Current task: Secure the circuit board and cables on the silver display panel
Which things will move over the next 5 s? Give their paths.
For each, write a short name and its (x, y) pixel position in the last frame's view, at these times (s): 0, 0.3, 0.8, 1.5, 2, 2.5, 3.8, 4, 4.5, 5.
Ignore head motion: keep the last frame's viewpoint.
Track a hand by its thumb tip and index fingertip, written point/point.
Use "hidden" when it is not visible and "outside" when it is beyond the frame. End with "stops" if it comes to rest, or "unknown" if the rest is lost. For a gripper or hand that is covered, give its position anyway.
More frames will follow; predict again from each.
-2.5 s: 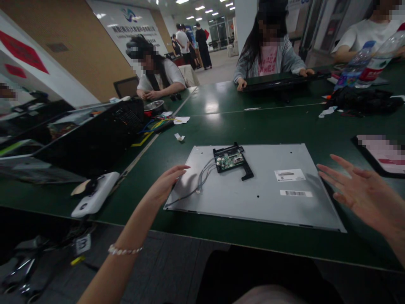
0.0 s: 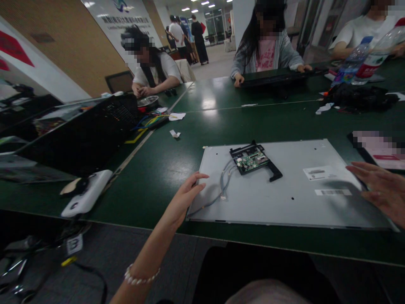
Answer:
green circuit board in black bracket with cables: (251, 160) (251, 160) (251, 160) (252, 160) (259, 162) (268, 170) stops
left hand: (206, 184)/(209, 178) (209, 186)/(210, 178) (205, 184)/(204, 173) (199, 184)/(199, 178) (199, 185)/(200, 181) (197, 185)/(200, 182) (199, 184)/(201, 180) (186, 166)/(187, 158) (180, 139)/(185, 140) (176, 137)/(178, 140)
right hand: (360, 183)/(352, 168) (364, 177)/(352, 168) (341, 168)/(334, 157) (264, 171)/(249, 140) (269, 172)/(259, 138) (280, 179)/(274, 144) (281, 168)/(278, 145) stops

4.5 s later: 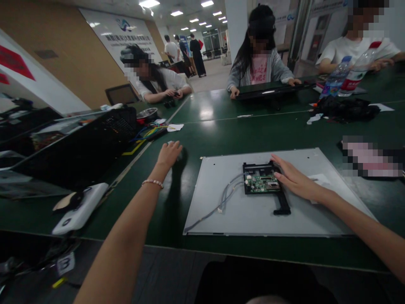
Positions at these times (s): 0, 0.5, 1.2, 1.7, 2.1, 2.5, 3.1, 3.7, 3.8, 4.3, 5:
short white tape piece: (176, 144) (176, 141) (176, 143) (177, 140) hidden hidden hidden hidden hidden hidden (249, 162)
left hand: (178, 151)/(183, 151) (175, 149)/(177, 152) (171, 151)/(173, 148) (176, 144)/(177, 147) (181, 141)/(181, 145) (223, 147)/(224, 149) (249, 163)/(250, 164) (249, 163)/(251, 165) (249, 164)/(251, 165) (249, 165)/(253, 165) (196, 146)/(199, 145)

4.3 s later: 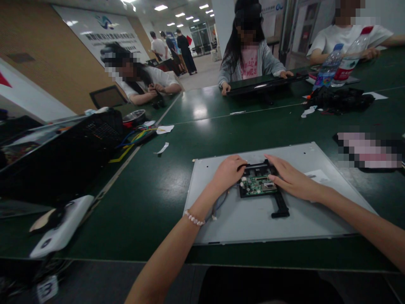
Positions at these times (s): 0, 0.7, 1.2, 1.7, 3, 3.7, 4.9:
long white tape strip: (163, 149) (163, 149) (162, 150) (164, 154) (224, 197) (224, 193) (227, 195)
left hand: (245, 166)/(249, 165) (186, 149)/(190, 147) (166, 156)/(154, 150) (158, 155)/(158, 155) (220, 198)/(224, 191) (227, 206)/(232, 195) (227, 202)/(227, 189)
right hand: (270, 178)/(263, 156) (272, 177)/(264, 156) (271, 177)/(265, 156) (272, 178)/(265, 157) (253, 234)/(235, 210) (246, 239)/(232, 213) (250, 243)/(235, 218)

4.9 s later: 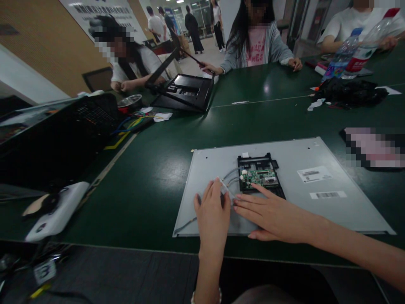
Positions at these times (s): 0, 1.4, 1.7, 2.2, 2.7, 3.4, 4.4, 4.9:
silver display panel: (273, 186) (273, 186) (273, 186) (273, 186) (273, 186) (274, 187) (270, 187) (257, 185)
left hand: (225, 195)/(226, 182) (226, 198)/(228, 185) (226, 198)/(228, 186) (226, 198)/(228, 186) (226, 198)/(228, 187) (199, 222)/(189, 205) (205, 231)/(191, 200) (194, 224)/(183, 199)
right hand: (248, 237)/(233, 212) (248, 238)/(234, 213) (249, 239)/(235, 216) (296, 156)/(296, 141) (310, 149)/(312, 137) (309, 150)/(311, 138) (310, 146)/(311, 135) (308, 145)/(306, 137)

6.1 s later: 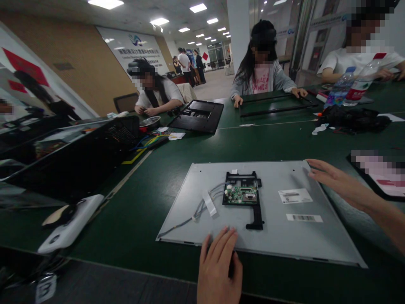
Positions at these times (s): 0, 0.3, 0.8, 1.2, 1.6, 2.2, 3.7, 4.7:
silver display panel: (252, 204) (251, 204) (237, 202) (232, 201) (221, 201) (218, 200) hidden (177, 192)
left hand: (229, 253)/(240, 234) (227, 253)/(237, 233) (211, 245)/(218, 225) (206, 243)/(211, 222) (209, 242)/(210, 224) (207, 243)/(207, 228) (209, 244)/(209, 227) (170, 214)/(162, 203)
right hand: (310, 173)/(306, 162) (316, 174)/(309, 164) (302, 186)/(295, 164) (305, 207)/(289, 174) (292, 218)/(277, 180) (289, 256)/(264, 205) unknown

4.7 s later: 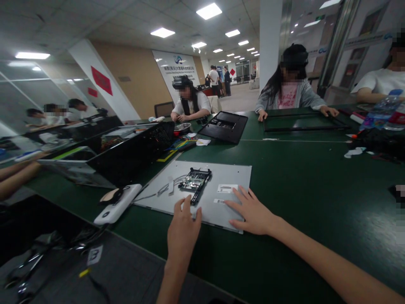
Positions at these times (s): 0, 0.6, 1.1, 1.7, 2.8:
green circuit board in black bracket with cables: (195, 182) (196, 177) (192, 171) stops
left hand: (198, 209)/(192, 198) (196, 192)/(196, 194) (197, 181)/(196, 183) (197, 178)/(197, 180) (168, 165)/(169, 166)

